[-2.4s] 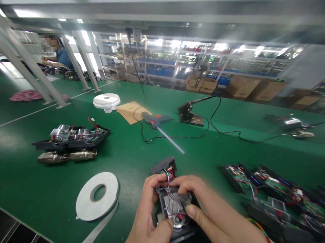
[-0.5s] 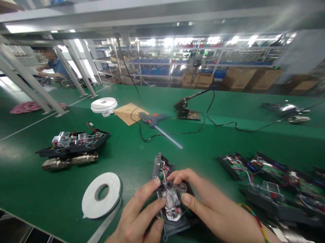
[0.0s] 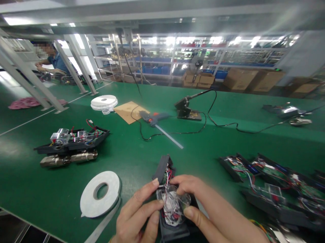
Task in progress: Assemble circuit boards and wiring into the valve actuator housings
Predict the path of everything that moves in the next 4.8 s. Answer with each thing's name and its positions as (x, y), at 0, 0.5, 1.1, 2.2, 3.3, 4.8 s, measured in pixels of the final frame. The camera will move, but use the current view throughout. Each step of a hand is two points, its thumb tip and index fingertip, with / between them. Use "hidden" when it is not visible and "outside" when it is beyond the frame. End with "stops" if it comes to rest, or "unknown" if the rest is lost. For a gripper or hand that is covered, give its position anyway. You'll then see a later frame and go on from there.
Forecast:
black wired valve actuator housing: (175, 211) (173, 209) (173, 212) (181, 211) (181, 218) (180, 220)
clear plastic cover: (177, 203) (172, 206) (172, 209) (177, 209) (182, 217) (182, 205)
left hand: (151, 211)/(161, 203) (157, 187)/(163, 178) (161, 188)/(171, 187) (171, 197)/(169, 185) (167, 238)/(161, 204) (171, 232)/(179, 199)
right hand: (186, 208)/(179, 200) (184, 210)/(173, 208) (186, 220)/(171, 216) (189, 230)/(191, 200) (183, 230)/(181, 202) (188, 212)/(175, 190)

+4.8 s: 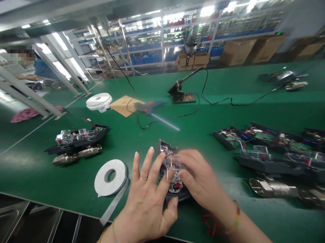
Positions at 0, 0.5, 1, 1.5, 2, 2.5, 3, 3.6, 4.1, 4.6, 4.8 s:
black wired valve actuator housing: (175, 182) (174, 184) (172, 182) (172, 178) (172, 179) (173, 179) (171, 177) (173, 178) (173, 177) (171, 177) (169, 178)
clear plastic cover: (174, 170) (174, 172) (173, 180) (173, 178) (174, 177) (175, 177) (172, 175) stops
left hand: (171, 194)/(175, 168) (172, 200)/(172, 178) (156, 161)/(162, 152) (157, 160)/(165, 159) (158, 161)/(167, 161) (159, 162)/(166, 160) (162, 160)/(164, 162) (165, 158)/(162, 160) (166, 156)/(164, 162) (161, 151)/(162, 158) (163, 151)/(164, 155)
right hand: (178, 173)/(169, 161) (176, 174)/(169, 160) (176, 194)/(167, 174) (181, 190)/(169, 175) (182, 186)/(171, 177) (181, 190)/(170, 177) (176, 185)/(168, 175) (176, 187)/(168, 175) (175, 188)/(168, 175) (177, 186)/(168, 175) (178, 185)/(169, 173)

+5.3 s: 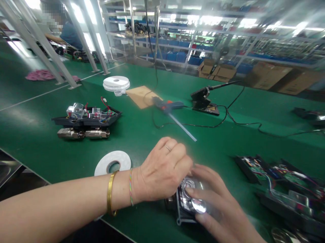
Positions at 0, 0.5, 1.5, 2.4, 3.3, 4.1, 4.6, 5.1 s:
black wired valve actuator housing: (189, 201) (190, 200) (187, 198) (187, 194) (189, 193) (178, 187) (174, 181) (174, 179)
clear plastic cover: (192, 197) (192, 197) (189, 194) (188, 192) (189, 193) (181, 185) (179, 180) (177, 176)
left hand: (186, 165)/(183, 169) (183, 176)/(181, 176) (179, 181)/(171, 182) (181, 171)/(172, 171) (179, 180)/(184, 175) (179, 161)/(176, 167) (177, 155)/(173, 157) (172, 155)/(174, 157)
right hand: (198, 212)/(189, 194) (197, 212)/(187, 192) (187, 207)/(187, 191) (188, 209)/(188, 191) (187, 209)/(185, 189) (183, 195)/(179, 182) (181, 186)/(178, 173) (179, 189)/(174, 174)

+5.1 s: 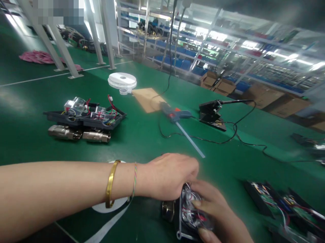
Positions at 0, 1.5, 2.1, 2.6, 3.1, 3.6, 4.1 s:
black wired valve actuator housing: (192, 214) (198, 224) (203, 228) (206, 231) (204, 232) (202, 232) (202, 227)
clear plastic cover: (195, 210) (200, 223) (200, 222) (203, 227) (200, 228) (196, 227) (197, 222)
left hand: (187, 179)/(190, 183) (180, 204)/(174, 189) (207, 222)/(179, 190) (199, 215)/(177, 190) (203, 221)/(180, 192) (206, 227)/(181, 198) (206, 219)/(184, 191)
right hand: (199, 231)/(191, 207) (208, 235)/(198, 227) outside/(200, 226) outside/(215, 216) (221, 227)/(211, 203) (206, 218)/(200, 213) (209, 211)/(200, 204)

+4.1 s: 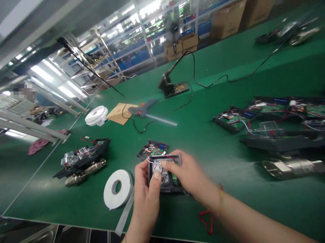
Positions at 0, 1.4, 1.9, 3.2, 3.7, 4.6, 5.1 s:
black wired valve actuator housing: (165, 174) (195, 172) (191, 176) (201, 171) (207, 164) stops
clear plastic cover: (160, 173) (192, 171) (185, 174) (196, 169) (201, 163) (202, 164) (204, 166)
left hand: (156, 169)/(151, 161) (192, 178)/(189, 164) (176, 179)/(173, 168) (196, 175)/(192, 169) (202, 167)/(199, 166) (198, 172)/(193, 160) (200, 172)/(193, 162)
right hand: (163, 162)/(165, 161) (193, 169)/(207, 142) (186, 184)/(203, 147) (204, 178)/(211, 145) (207, 165)/(211, 144) (208, 162)/(212, 141) (206, 150)/(208, 147)

